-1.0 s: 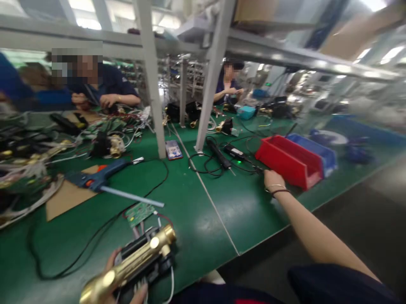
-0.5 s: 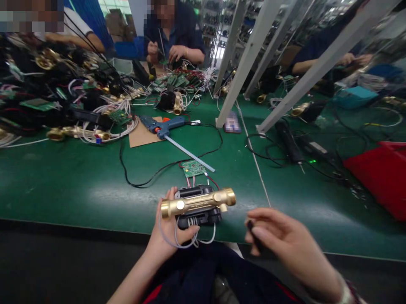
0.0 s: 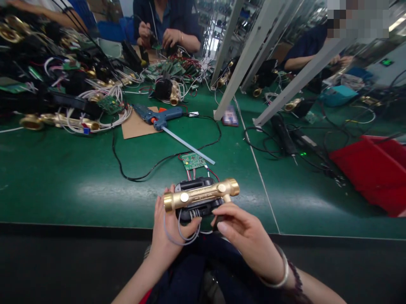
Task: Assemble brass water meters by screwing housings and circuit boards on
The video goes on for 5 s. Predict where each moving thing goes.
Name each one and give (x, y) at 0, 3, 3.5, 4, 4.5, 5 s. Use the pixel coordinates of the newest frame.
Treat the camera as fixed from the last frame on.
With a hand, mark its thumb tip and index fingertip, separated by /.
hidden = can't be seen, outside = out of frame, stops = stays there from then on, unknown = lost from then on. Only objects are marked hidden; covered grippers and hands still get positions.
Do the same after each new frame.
brass water meter with black housing: (200, 198) hidden hidden (190, 197) (201, 197) (201, 196)
right hand: (216, 225)/(211, 215) (329, 171)/(331, 169) (310, 176)/(308, 175) (319, 178)/(311, 175) (211, 218)/(202, 224) (208, 213)/(202, 220)

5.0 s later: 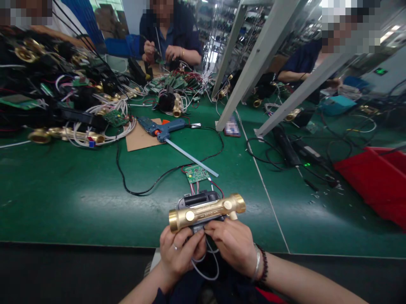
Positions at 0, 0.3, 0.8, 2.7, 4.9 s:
black electric screwdriver: (285, 146) (285, 146) (285, 146) hidden (260, 183)

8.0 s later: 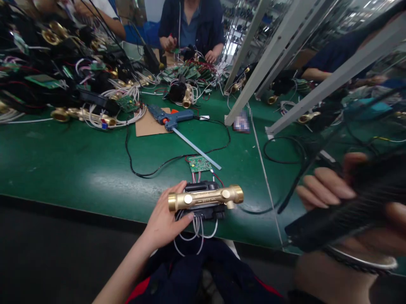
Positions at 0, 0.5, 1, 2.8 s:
black electric screwdriver: hidden (281, 231) (264, 230) hidden
left hand: (190, 212)/(187, 183) (191, 213)/(190, 185) (192, 215)/(191, 186) (216, 209)/(216, 191)

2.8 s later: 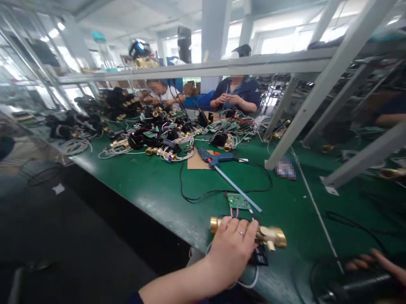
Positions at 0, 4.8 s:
brass water meter with black housing: (249, 236) (142, 171)
left hand: (257, 245)/(257, 226) (249, 220)/(253, 212)

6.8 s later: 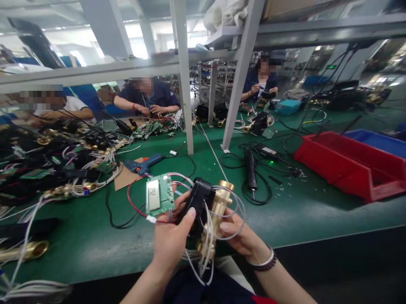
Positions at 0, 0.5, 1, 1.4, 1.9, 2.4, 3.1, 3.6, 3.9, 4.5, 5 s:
brass water meter with black housing: (208, 215) (235, 210) (262, 206) (213, 242) (193, 241) (192, 239) (196, 232) stops
left hand: (196, 208)/(191, 192) (188, 243)/(194, 223) (195, 239)/(193, 244) (174, 205)/(183, 203) (177, 201)/(184, 201) (175, 263)/(176, 225) (194, 257)/(184, 222) (195, 262)/(183, 222) (198, 257)/(183, 222) (194, 256)/(183, 222) (197, 259)/(183, 221)

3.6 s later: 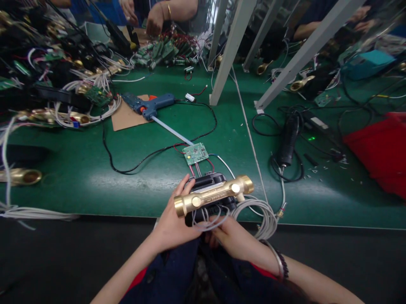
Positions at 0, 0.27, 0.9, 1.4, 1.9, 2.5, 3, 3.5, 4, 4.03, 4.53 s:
brass water meter with black housing: (213, 197) (213, 197) (214, 196) (214, 197) (201, 195) (211, 183) (214, 184) (221, 183) (222, 184) (222, 184) (211, 183)
small black plastic clamp strip: (311, 160) (311, 160) (311, 160) (311, 160) (311, 160) (318, 151) (291, 194) (223, 201) (217, 198) (217, 198) (219, 194)
left hand: (204, 220)/(197, 182) (207, 216)/(196, 182) (203, 214)/(198, 183) (206, 217)/(196, 181) (203, 205)/(192, 176) (212, 192)/(201, 164) (213, 196)/(202, 170) (215, 201)/(197, 183) (216, 202)/(202, 200) (216, 202)/(204, 199) (212, 196)/(221, 192)
right hand: (201, 224)/(205, 239) (228, 218)/(224, 223) (217, 222)/(204, 217) (221, 231)/(210, 230) (235, 230)/(225, 230) (316, 149)/(315, 151) (293, 202)/(285, 177) (226, 204)/(221, 203) (231, 203)/(218, 197) (231, 203)/(219, 197) (248, 200)/(241, 196)

